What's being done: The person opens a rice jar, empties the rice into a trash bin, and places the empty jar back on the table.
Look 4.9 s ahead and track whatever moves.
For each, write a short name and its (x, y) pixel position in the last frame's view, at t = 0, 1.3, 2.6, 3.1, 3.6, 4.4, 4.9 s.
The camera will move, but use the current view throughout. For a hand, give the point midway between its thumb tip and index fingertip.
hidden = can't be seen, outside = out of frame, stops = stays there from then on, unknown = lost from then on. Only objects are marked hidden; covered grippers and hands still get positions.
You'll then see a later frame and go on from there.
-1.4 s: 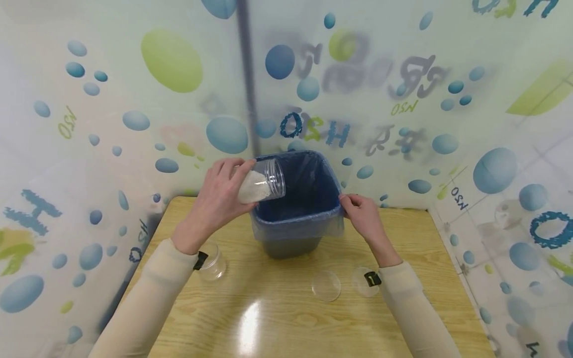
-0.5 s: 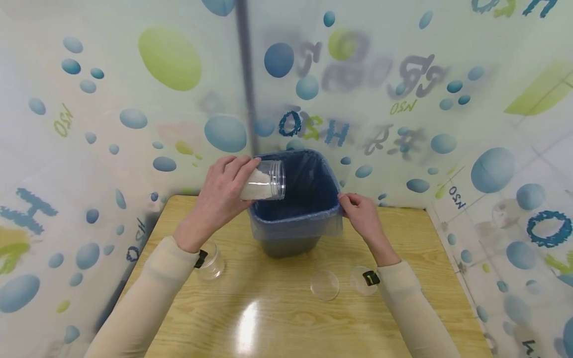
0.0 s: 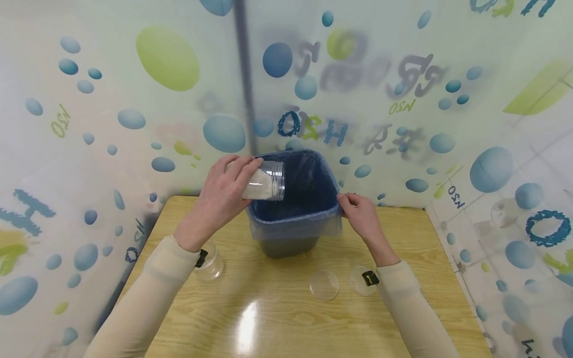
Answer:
clear plastic rice jar: (258, 180) (261, 182) (264, 183) (266, 183) stops

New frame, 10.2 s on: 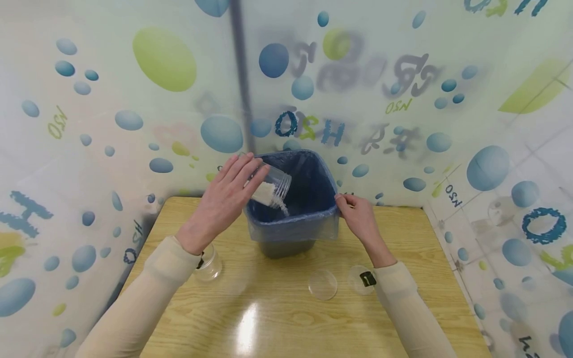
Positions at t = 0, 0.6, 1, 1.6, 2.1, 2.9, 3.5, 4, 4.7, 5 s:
clear plastic rice jar: (267, 183) (271, 183) (274, 185) (278, 186) (275, 176) (275, 179) (275, 174) (283, 177) (282, 181) (282, 182)
left hand: (251, 175) (255, 176) (258, 177) (261, 176) (262, 168) (260, 171) (262, 172) (270, 176) (269, 175) (265, 174)

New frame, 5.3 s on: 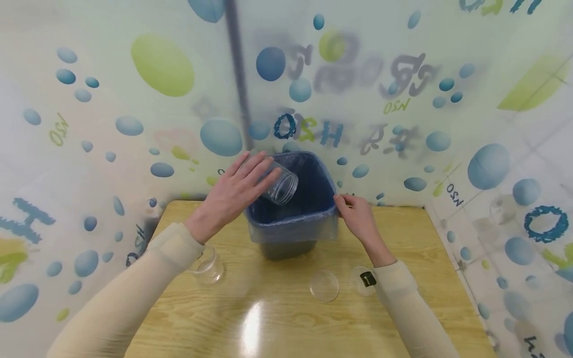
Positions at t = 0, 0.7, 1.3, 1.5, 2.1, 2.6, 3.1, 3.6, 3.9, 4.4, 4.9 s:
clear plastic rice jar: (276, 181) (267, 179) (258, 186) (251, 188) (230, 198) (211, 225) (228, 265) (247, 280) stops
left hand: (260, 175) (251, 175) (242, 188) (236, 190) (218, 201) (213, 225) (229, 263) (241, 281) (242, 282) (241, 281) (234, 273)

